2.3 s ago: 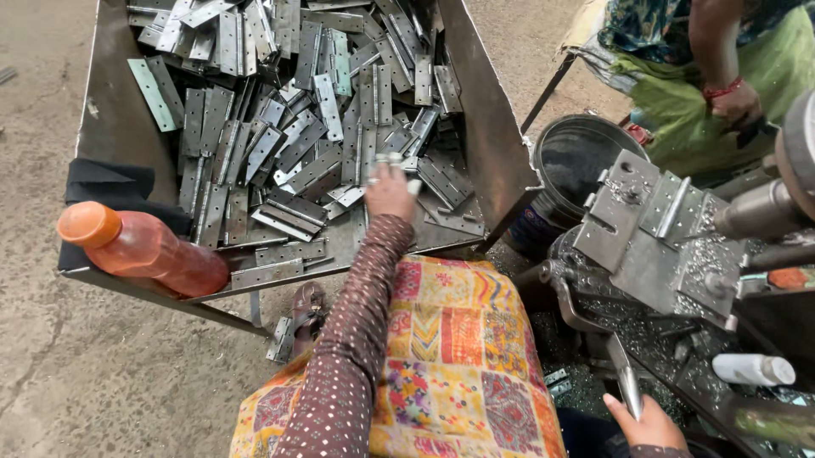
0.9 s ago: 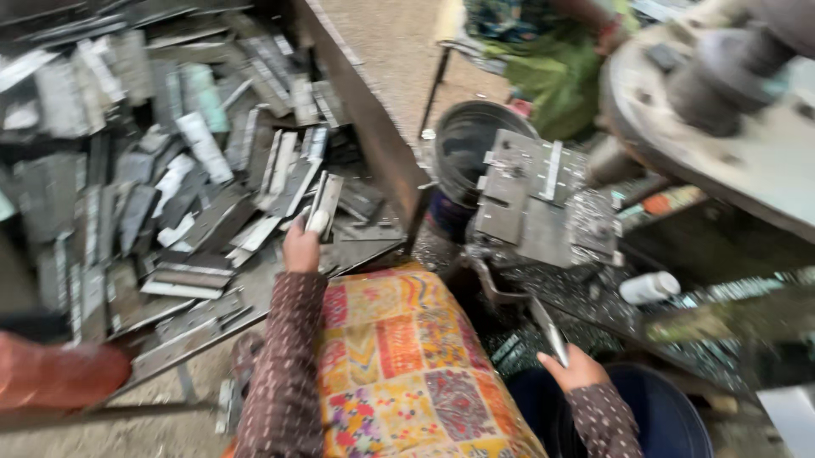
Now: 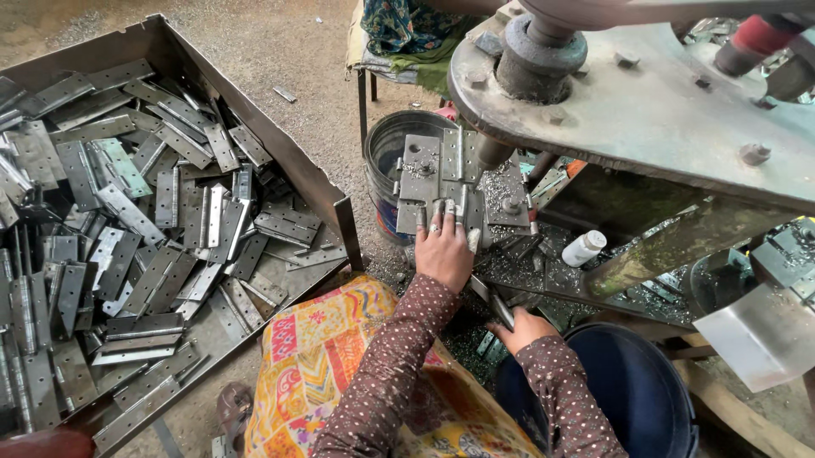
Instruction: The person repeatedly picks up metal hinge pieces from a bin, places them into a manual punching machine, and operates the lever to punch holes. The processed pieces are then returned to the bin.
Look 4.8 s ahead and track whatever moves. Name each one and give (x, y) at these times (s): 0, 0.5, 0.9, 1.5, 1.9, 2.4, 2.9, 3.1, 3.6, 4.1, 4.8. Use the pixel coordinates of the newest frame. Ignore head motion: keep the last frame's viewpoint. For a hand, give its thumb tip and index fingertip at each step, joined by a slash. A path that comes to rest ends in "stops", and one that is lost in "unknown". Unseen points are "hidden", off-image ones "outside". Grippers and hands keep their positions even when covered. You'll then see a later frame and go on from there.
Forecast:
steel hinge: (461, 214) (460, 204) (459, 193) (460, 184) (460, 176) (461, 167) (459, 170) (469, 217) (465, 203) (455, 224) (462, 208)
left hand: (461, 239)/(455, 226) (459, 231)/(454, 219) (451, 214)/(441, 194) (453, 222)/(449, 210) (458, 211)/(454, 207) (454, 208)/(452, 202) (458, 206)/(455, 204) (474, 256)/(469, 240) (479, 223)/(477, 216) (477, 243)/(448, 222) (462, 237)/(456, 220)
right hand: (488, 327)/(517, 325) (493, 323)/(521, 320) (488, 337)/(508, 339) (487, 339)/(507, 335) (489, 333)/(511, 328) (492, 330)/(519, 328) (495, 323)/(516, 322) (513, 292)/(532, 289) (522, 294)/(537, 290) (520, 299)/(531, 299) (486, 339)/(509, 320)

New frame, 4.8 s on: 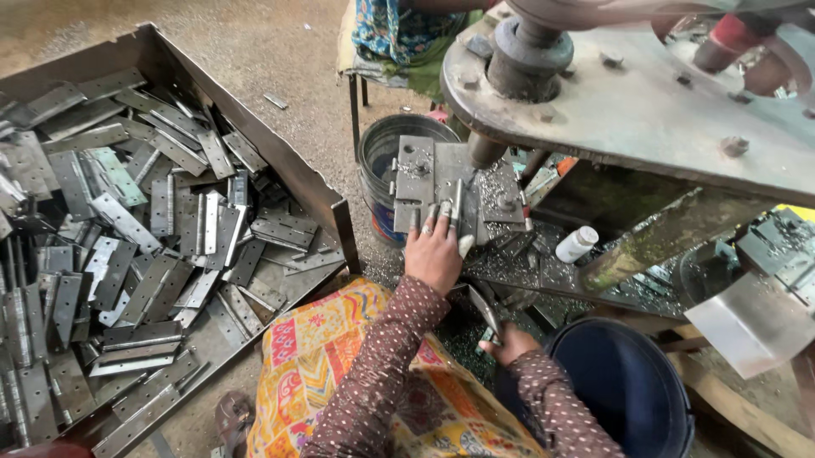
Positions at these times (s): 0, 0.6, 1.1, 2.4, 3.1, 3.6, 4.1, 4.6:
steel machine lever handle: (486, 313) (485, 316) (485, 317) (480, 311) (510, 302) (501, 307) (491, 304) (489, 302)
steel hinge: (456, 209) (451, 194) (451, 177) (440, 162) (451, 167) stops
steel hinge: (204, 223) (204, 223) (204, 223) (204, 223) (188, 217) (212, 276) (393, 212) (453, 232)
long steel hinge: (229, 238) (229, 238) (229, 238) (229, 238) (229, 238) (203, 247) (222, 245) (222, 245)
left hand: (456, 236)/(450, 220) (446, 235)/(444, 226) (450, 229)/(446, 223) (440, 221)/(436, 215) (230, 247)/(191, 223) (234, 279)/(218, 261) (412, 252)/(418, 235) (460, 268)/(449, 240)
right hand: (482, 338)/(504, 319) (483, 344)/(502, 332) (479, 346)/(500, 340) (481, 339)/(501, 322) (499, 328)/(517, 329) (495, 324)/(515, 323) (485, 327)/(509, 325) (483, 329)/(510, 325)

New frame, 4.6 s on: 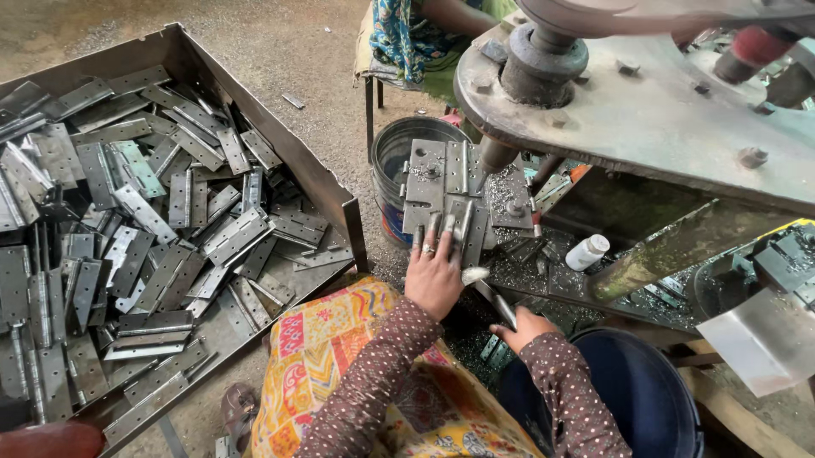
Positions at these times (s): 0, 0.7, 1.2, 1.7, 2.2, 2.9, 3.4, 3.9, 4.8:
steel machine lever handle: (498, 303) (492, 322) (491, 317) (495, 308) stops
steel hinge: (465, 168) (467, 156) (463, 135) hidden hidden hidden hidden hidden hidden
steel hinge: (463, 230) (464, 210) (463, 190) (462, 178) (462, 175) (463, 193) (488, 217) (454, 204) (463, 205)
left hand: (470, 267)/(459, 238) (459, 247)/(456, 237) (459, 228)/(456, 224) (462, 220)/(459, 218) (460, 222)/(457, 222) (470, 236)/(459, 235) (491, 233)/(487, 227) (456, 237)/(443, 222) (462, 248)/(456, 236)
right hand: (491, 329)/(518, 326) (488, 348)/(508, 345) (489, 340)/(510, 337) (492, 334)/(516, 328) (492, 333)/(515, 330) (501, 317)/(521, 316) (511, 304)/(528, 301) (508, 308)/(523, 307) (492, 332)/(517, 321)

